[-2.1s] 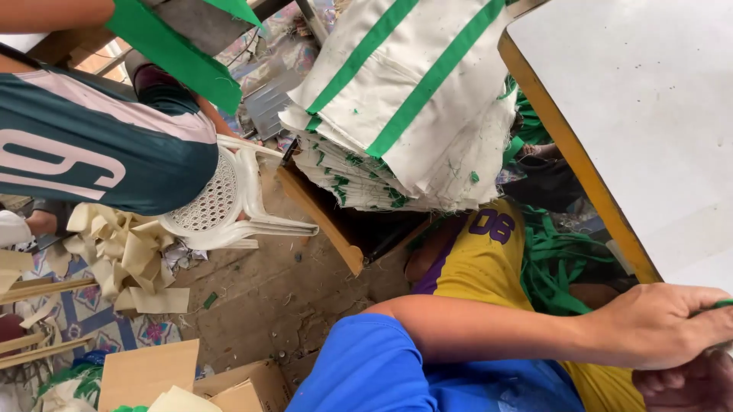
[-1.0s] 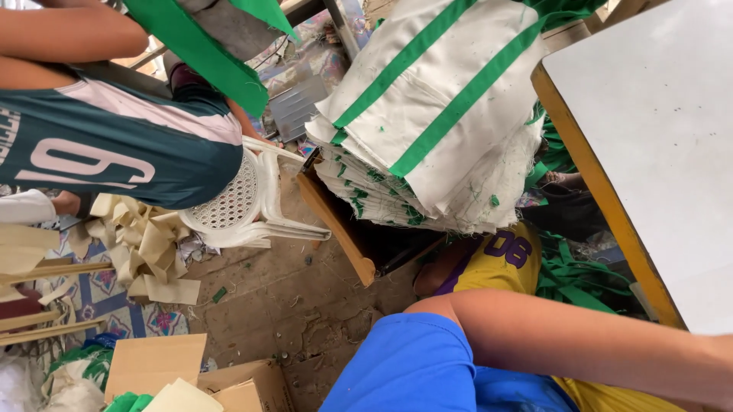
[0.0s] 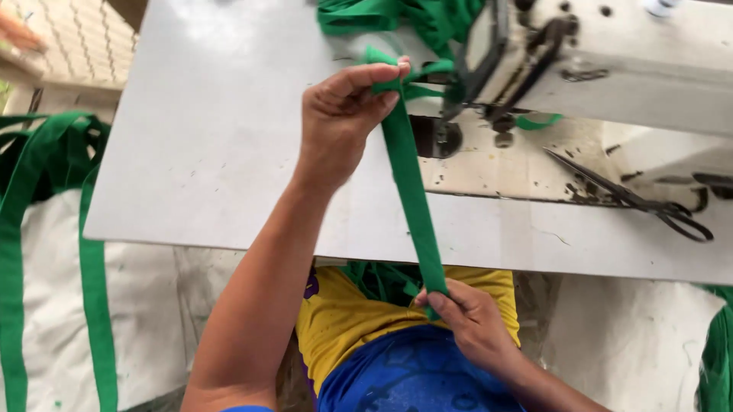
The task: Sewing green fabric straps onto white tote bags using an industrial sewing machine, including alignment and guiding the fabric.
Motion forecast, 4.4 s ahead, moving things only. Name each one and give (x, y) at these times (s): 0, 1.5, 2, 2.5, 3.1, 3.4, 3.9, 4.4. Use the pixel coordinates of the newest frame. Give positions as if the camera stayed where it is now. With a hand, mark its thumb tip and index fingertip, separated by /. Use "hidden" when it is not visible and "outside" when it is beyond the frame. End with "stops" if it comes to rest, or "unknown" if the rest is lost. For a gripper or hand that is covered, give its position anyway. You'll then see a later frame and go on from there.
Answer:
long green fabric strap: (407, 172) hidden (396, 176) (402, 160) (408, 171) (413, 175) (429, 173) (430, 177)

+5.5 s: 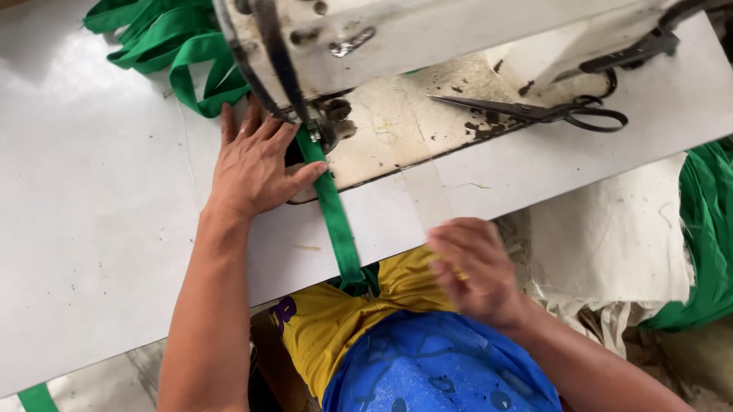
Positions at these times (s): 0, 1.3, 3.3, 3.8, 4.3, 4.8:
long green fabric strap: (324, 183) (248, 198) (217, 183) stops
left hand: (323, 164)/(305, 104) (255, 163)/(242, 154) (314, 200)/(314, 191) (317, 227)/(323, 208) (332, 249)/(348, 227) (310, 182)/(308, 166)

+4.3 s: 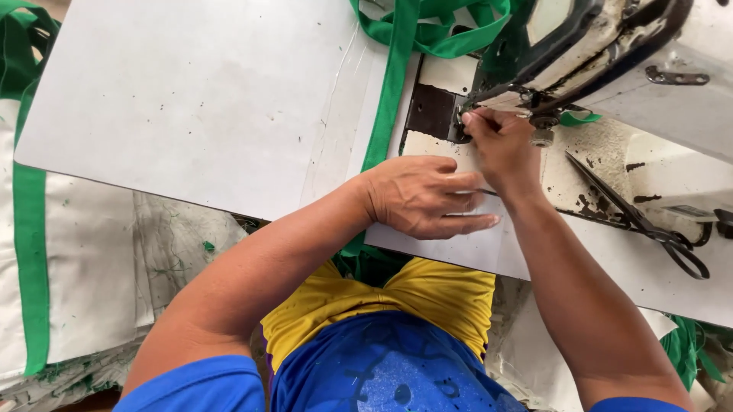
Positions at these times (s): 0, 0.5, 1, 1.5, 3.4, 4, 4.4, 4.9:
long green fabric strap: (387, 109) (387, 109) (387, 109) (433, 156) (454, 159) (451, 167) (450, 172) (444, 172)
left hand: (469, 229)/(492, 220) (452, 157)/(454, 143) (402, 108)/(412, 97) (432, 173)/(437, 109) (453, 181)/(446, 148) (452, 190)/(452, 158) (446, 201)/(451, 157) (445, 203)/(451, 158)
right hand: (459, 113)/(463, 116) (592, 150)/(588, 141) (426, 208)/(425, 194) (402, 305)/(416, 276) unknown

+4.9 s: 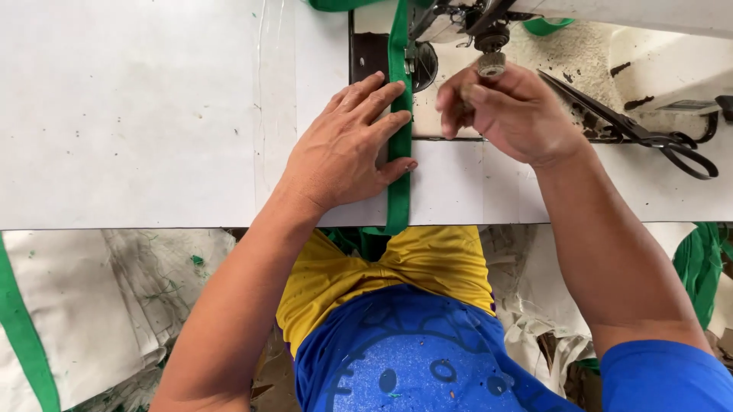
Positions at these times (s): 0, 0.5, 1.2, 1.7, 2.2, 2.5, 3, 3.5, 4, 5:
long green fabric strap: (400, 132) (400, 120) (415, 121) (410, 112) (406, 113) (405, 117) (405, 113) (405, 112) (403, 119) (403, 140)
left hand: (410, 164)/(406, 113) (408, 91)/outside (411, 264)/(423, 170) (408, 184)/(422, 143) (405, 179)/(417, 143) (408, 174)/(415, 141) (406, 170)/(414, 139) (407, 169)/(415, 140) (407, 141)/(406, 113) (411, 102)/(405, 78)
right hand: (475, 86)/(470, 106) (496, 96)/(484, 86) (536, 383)/(537, 365) (411, 185)/(414, 156) (409, 184)/(409, 161) (410, 180)/(407, 159) (407, 179)/(404, 158) (408, 178)/(405, 158) (403, 191)/(408, 166) (402, 181)/(408, 153)

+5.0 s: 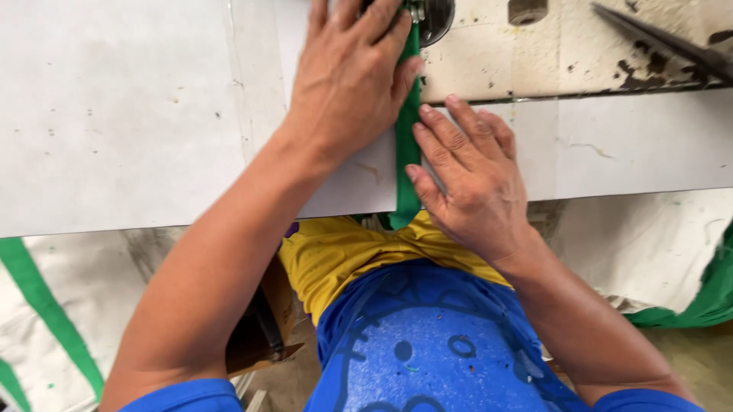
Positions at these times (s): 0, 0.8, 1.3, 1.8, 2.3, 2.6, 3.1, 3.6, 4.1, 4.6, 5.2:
long green fabric strap: (409, 109) (407, 74) (406, 76) (406, 74) stops
left hand: (417, 61)/(408, 29) (409, 156)/(419, 114) (413, 151)/(419, 110) (412, 150)/(418, 112) (410, 152)/(419, 112) (409, 151)/(418, 112) (409, 150)/(417, 111) (408, 151)/(417, 112) (406, 150)/(417, 111) (406, 149)/(416, 111) (410, 128)/(418, 90)

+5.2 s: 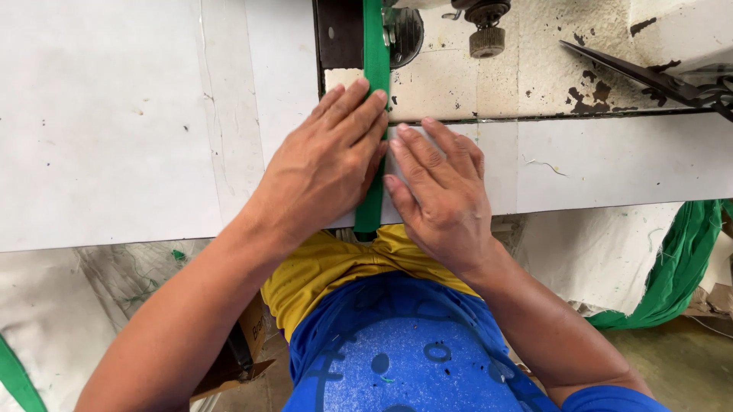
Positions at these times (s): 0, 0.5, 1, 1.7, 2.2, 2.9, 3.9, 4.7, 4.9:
long green fabric strap: (378, 92) (386, 98) (383, 99) (384, 102) (386, 109) (384, 99) (382, 90) stops
large black metal scissors: (684, 93) (683, 90) (627, 49) stops
left hand: (383, 147)/(390, 112) (391, 109)/(386, 84) (390, 95)/(384, 73) (389, 113)/(378, 85) (390, 108)/(379, 77) (388, 168)/(396, 132) stops
right hand: (394, 175)/(399, 143) (690, 116)/(718, 81) (594, 102)/(643, 71) (395, 251)/(408, 197) (380, 230)/(387, 196) (387, 200)/(387, 174) stops

